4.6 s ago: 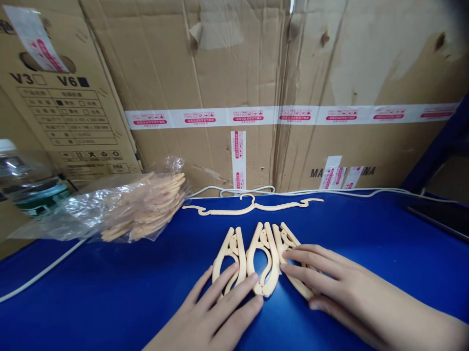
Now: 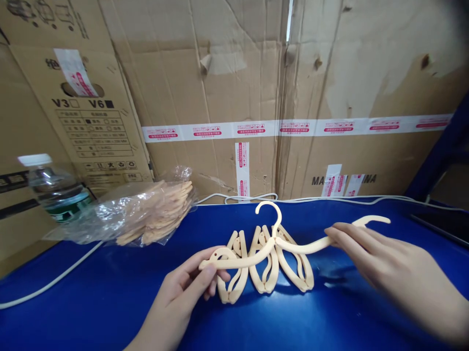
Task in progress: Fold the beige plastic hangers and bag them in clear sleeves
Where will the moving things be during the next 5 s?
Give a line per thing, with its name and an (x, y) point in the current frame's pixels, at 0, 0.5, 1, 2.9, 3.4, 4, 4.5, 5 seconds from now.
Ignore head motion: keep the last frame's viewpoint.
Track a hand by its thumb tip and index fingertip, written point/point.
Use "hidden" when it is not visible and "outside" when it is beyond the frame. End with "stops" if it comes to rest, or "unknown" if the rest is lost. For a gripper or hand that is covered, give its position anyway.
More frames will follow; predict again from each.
beige folding plastic hanger: (273, 241) (268, 234) (278, 282) (283, 300) (308, 267) (312, 249) (327, 255) (327, 257)
left hand: (216, 259)/(222, 248) (214, 257)/(222, 246) (221, 264)/(224, 262) (266, 350)/(270, 287) unknown
right hand: (363, 248)/(329, 236) (329, 247)/(316, 231) (320, 253)/(310, 238) (320, 325)/(292, 304) (329, 275)/(303, 246) (323, 292)/(298, 240) (326, 254)/(325, 219) (325, 245)/(323, 245)

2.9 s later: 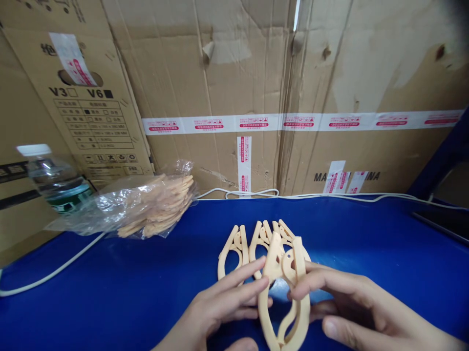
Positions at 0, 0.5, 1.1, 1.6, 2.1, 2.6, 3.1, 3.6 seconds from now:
beige folding plastic hanger: (261, 243) (261, 243) (261, 243) (261, 243) (261, 243) (261, 243) (261, 243) (268, 252)
beige folding plastic hanger: (287, 235) (287, 235) (287, 235) (287, 235) (287, 235) (287, 235) (287, 235) (304, 253)
beige folding plastic hanger: (284, 292) (310, 261) (313, 244) (327, 250) (326, 252) (330, 252) (328, 252) (327, 244)
right hand: (321, 318)/(293, 297) (331, 270)/(305, 241) (323, 286)/(299, 235) (327, 249)/(327, 215) (326, 240)/(323, 241) (334, 241)/(331, 241) (328, 248)/(319, 238) (323, 341)/(288, 262)

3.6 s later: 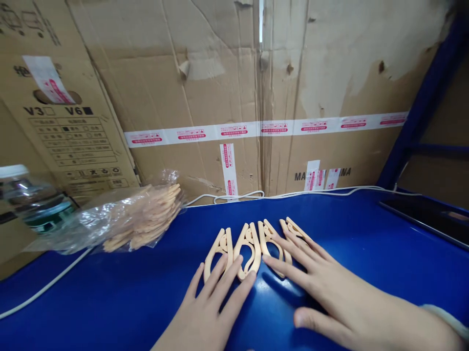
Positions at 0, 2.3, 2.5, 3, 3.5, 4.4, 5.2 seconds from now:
beige folding plastic hanger: (219, 253) (218, 219) stops
beige folding plastic hanger: (247, 250) (237, 214) stops
beige folding plastic hanger: (273, 247) (257, 215) stops
beige folding plastic hanger: (297, 237) (276, 214) stops
clear plastic sleeve: (86, 222) (244, 274) (245, 280) (242, 283) (241, 283) (240, 280) (239, 277)
left hand: (247, 347)/(254, 279) (241, 338)/(263, 337) (237, 332)/(248, 332) (240, 332)/(242, 329) (245, 348)/(244, 341) (241, 343)/(254, 324) (249, 341)/(264, 316)
right hand: (293, 321)/(267, 257) (277, 284)/(268, 271) (279, 307)/(267, 285) (276, 289)/(269, 290) (271, 293)/(271, 301) (266, 302)/(268, 314) (278, 300)/(264, 304)

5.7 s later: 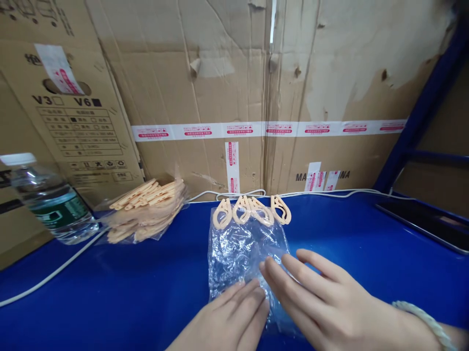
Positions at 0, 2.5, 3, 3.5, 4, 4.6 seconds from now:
beige folding plastic hanger: (281, 210) hidden (276, 276) (272, 265) (268, 256) (261, 237)
left hand: (255, 328)/(269, 304) (258, 338)/(274, 300) (258, 336)/(274, 300) (270, 340)/(282, 322) (262, 327)/(277, 315) (262, 332)/(279, 310)

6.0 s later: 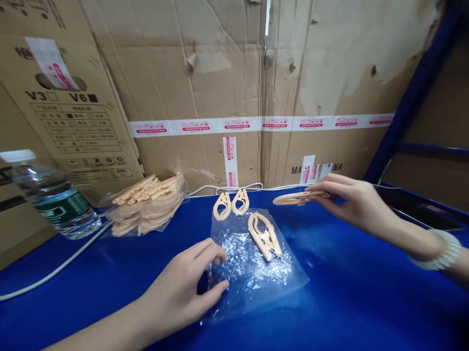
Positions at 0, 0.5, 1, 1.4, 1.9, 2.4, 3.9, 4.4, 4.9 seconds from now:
beige folding plastic hanger: (222, 206) (222, 206) (222, 206) (222, 206) (222, 206) (222, 206) (222, 206) (222, 208) (244, 191)
beige folding plastic hanger: (240, 202) (240, 202) (240, 202) (240, 202) (239, 204) (252, 205) (254, 235) (258, 237) (258, 237)
beige folding plastic hanger: (295, 199) (263, 296) (238, 274) (230, 247) (224, 246) stops
left hand: (220, 274)/(228, 265) (217, 269)/(224, 276) (217, 269)/(224, 277) (218, 266)/(223, 274) (219, 269)/(225, 281) (216, 279)/(239, 279) (222, 279)/(245, 273) stops
right hand: (313, 194)/(307, 196) (306, 332)/(281, 329) (245, 325)/(247, 329) (235, 298)/(229, 283) (248, 198)/(233, 200) (261, 208)/(254, 205) (253, 248)/(254, 251) (219, 209)/(213, 205) (257, 187)/(253, 189)

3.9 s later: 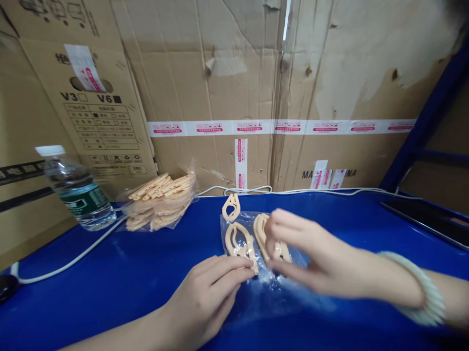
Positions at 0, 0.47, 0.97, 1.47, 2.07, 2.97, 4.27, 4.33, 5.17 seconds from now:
beige folding plastic hanger: (232, 208) (231, 209) (256, 192) (250, 211) (239, 244) (240, 244) (239, 245) (238, 245) (218, 251)
beige folding plastic hanger: (267, 237) (270, 239) (270, 239) (270, 239) (270, 239) (272, 237) (270, 236) (268, 234) (212, 229)
beige folding plastic hanger: (240, 247) (240, 247) (240, 247) (240, 247) (240, 247) (241, 246) (239, 246) (239, 247) (216, 254)
beige folding plastic hanger: (270, 246) (270, 246) (270, 246) (270, 246) (270, 246) (273, 241) (271, 240) (269, 239) (214, 233)
clear plastic sleeve: (266, 272) (267, 270) (268, 269) (264, 263) (264, 270) (262, 245) (258, 247) (256, 248) (223, 241)
left hand: (234, 280)/(257, 276) (234, 282)/(256, 278) (233, 281)/(256, 277) (233, 276)/(254, 270) (217, 275)/(236, 276) (223, 265)/(225, 274) (226, 282)/(245, 290) (228, 286)/(247, 295) (275, 285)/(266, 273)
right hand: (267, 250)/(268, 253) (228, 210)/(222, 205) (270, 189)/(265, 191) unknown

